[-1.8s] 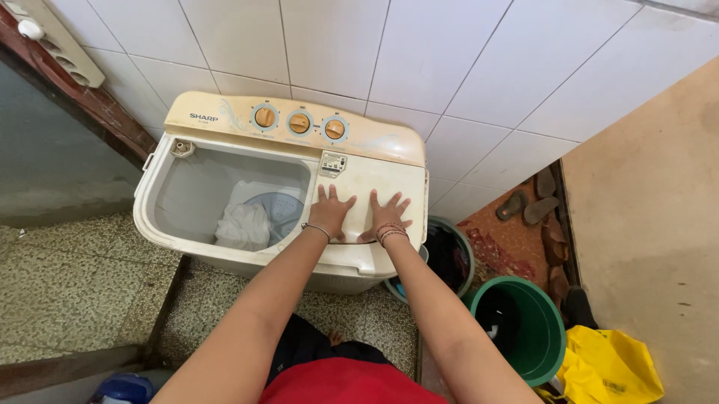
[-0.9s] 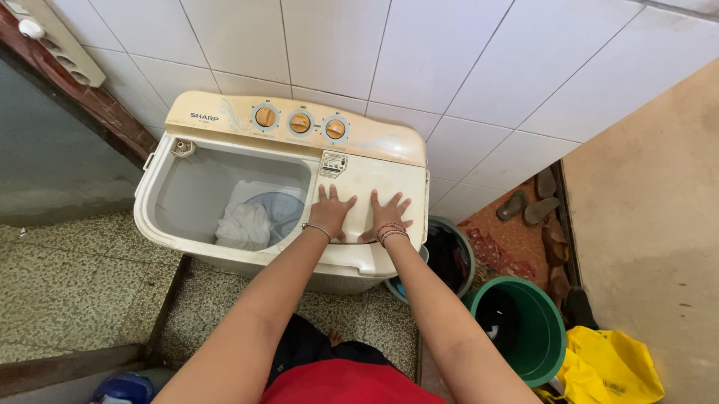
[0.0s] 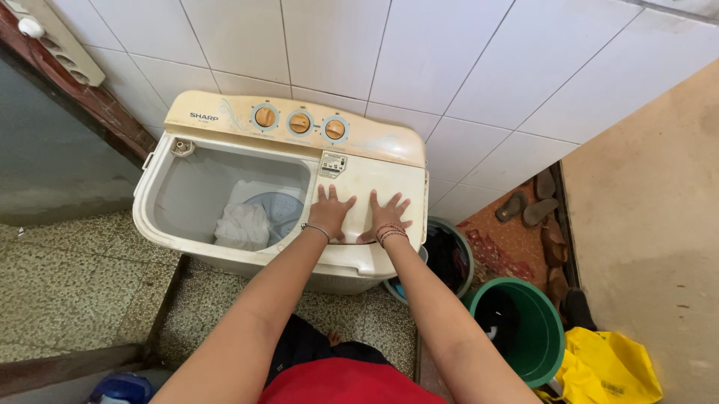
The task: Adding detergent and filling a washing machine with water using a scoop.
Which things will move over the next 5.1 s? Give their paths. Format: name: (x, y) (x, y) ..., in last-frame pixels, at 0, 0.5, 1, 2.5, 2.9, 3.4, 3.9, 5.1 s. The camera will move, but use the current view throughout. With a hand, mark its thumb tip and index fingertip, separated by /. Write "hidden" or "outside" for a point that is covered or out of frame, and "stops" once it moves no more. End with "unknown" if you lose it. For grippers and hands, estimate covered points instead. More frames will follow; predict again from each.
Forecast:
left hand: (340, 243)/(356, 195) (340, 243)/(356, 196) (340, 243)/(356, 196) (343, 240)/(353, 203) (334, 228)/(340, 214) (266, 211)/(270, 221) (165, 219)/(157, 209) (34, 210)/(28, 205)
right hand: (356, 247)/(373, 190) (357, 247)/(374, 191) (357, 247)/(374, 191) (359, 244)/(374, 192) (368, 228)/(377, 196) (298, 215)/(301, 219) (283, 231)/(283, 224) unknown

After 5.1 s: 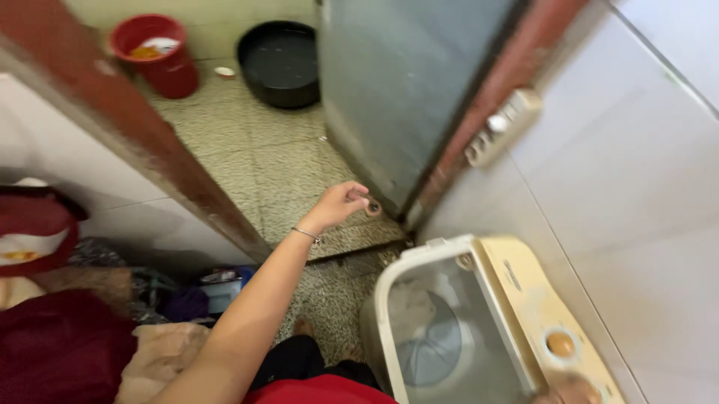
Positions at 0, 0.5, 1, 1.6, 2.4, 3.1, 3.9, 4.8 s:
left hand: (366, 203)/(365, 192) (298, 125)/(296, 115) (253, 56)/(242, 46) (162, 30)/(142, 31) (11, 6)/outside outside (2, 178)/outside outside

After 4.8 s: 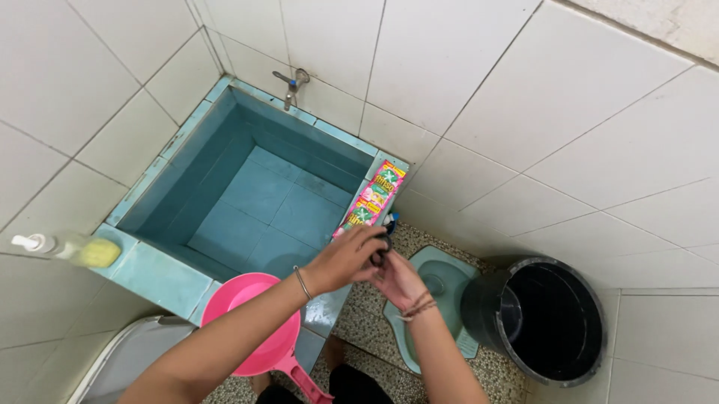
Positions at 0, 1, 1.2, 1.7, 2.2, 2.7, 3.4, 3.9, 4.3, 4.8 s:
black-handled scissors: (381, 249) (401, 293) (402, 274) (399, 247) (391, 260) (377, 264) (376, 263) (372, 263) (367, 261) (362, 252)
strip of pink detergent sachets: (372, 200) (364, 205) (360, 212) (354, 237) (339, 253) (329, 250) (332, 252) (342, 253) (349, 253) (357, 241)
left hand: (372, 271)/(381, 245) (359, 226)/(345, 203) (367, 219)/(362, 211) (372, 216)/(375, 214) (356, 249)/(358, 235) (340, 248)/(339, 232) (341, 256)/(341, 237) (349, 266)/(352, 246) (351, 278)/(353, 253) (346, 259)/(322, 232)
right hand: (389, 249)/(379, 247) (396, 288)/(394, 277) (393, 265)/(391, 269) (397, 245)/(384, 252) (392, 269)/(376, 269) (377, 277)/(361, 268) (366, 280)/(358, 269) (359, 276)/(364, 275) (353, 276)/(361, 278) (349, 266)/(349, 263)

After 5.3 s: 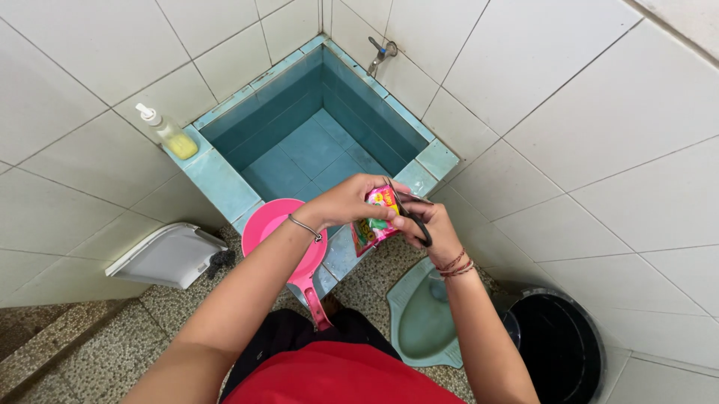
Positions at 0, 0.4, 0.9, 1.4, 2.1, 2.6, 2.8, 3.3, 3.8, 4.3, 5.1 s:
black-handled scissors: (407, 213) (405, 213) (430, 189) (511, 106) (365, 248) (328, 179) (222, 207) outside outside outside outside
strip of pink detergent sachets: (388, 224) (384, 230) (387, 213) (453, 148) (392, 205) (386, 205) (386, 205) hidden hidden hidden hidden
single pink and green detergent sachet: (374, 218) (373, 222) (360, 220) (334, 196) (310, 192) (267, 215) (201, 246) outside outside outside outside
left hand: (394, 216)/(407, 194) (393, 225)/(410, 192) (376, 221)/(406, 181) (344, 178)/(349, 172) (305, 172)/(311, 179) (258, 195)/(272, 199) (193, 228)/(200, 224) outside outside outside outside
right hand: (394, 220)/(391, 220) (395, 219)/(395, 227) (413, 193)/(426, 168) (483, 113)/(497, 102) (359, 248)/(366, 239) (306, 189)/(313, 171) (201, 227)/(199, 201) outside outside outside outside

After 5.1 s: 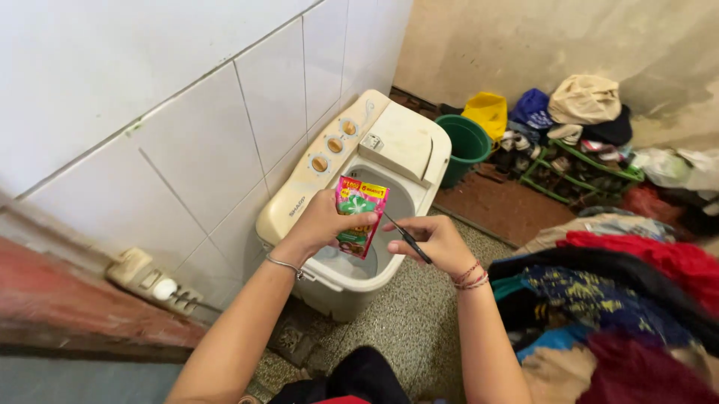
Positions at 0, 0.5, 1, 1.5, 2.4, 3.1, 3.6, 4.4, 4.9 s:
black-handled scissors: (408, 239) (408, 193) (422, 183) (418, 185) (418, 170) (413, 169) (408, 171) (402, 178) (395, 190)
single pink and green detergent sachet: (357, 217) (367, 186) (396, 183) (398, 188) (404, 170) (401, 173) (399, 180) (395, 192) (389, 215)
left hand: (374, 217)/(364, 211) (382, 182)/(372, 182) (409, 179)/(395, 177) (413, 184)/(397, 176) (404, 161)/(400, 161) (400, 165)/(397, 162) (398, 170)/(395, 166) (392, 183)/(390, 182) (389, 200)/(386, 204)
right hand: (391, 250)/(386, 234) (399, 205)/(392, 197) (416, 196)/(408, 190) (412, 197)/(404, 190) (415, 181)/(409, 174) (411, 180)/(401, 176) (404, 183)/(399, 179) (398, 188)/(390, 179) (392, 195)/(379, 183)

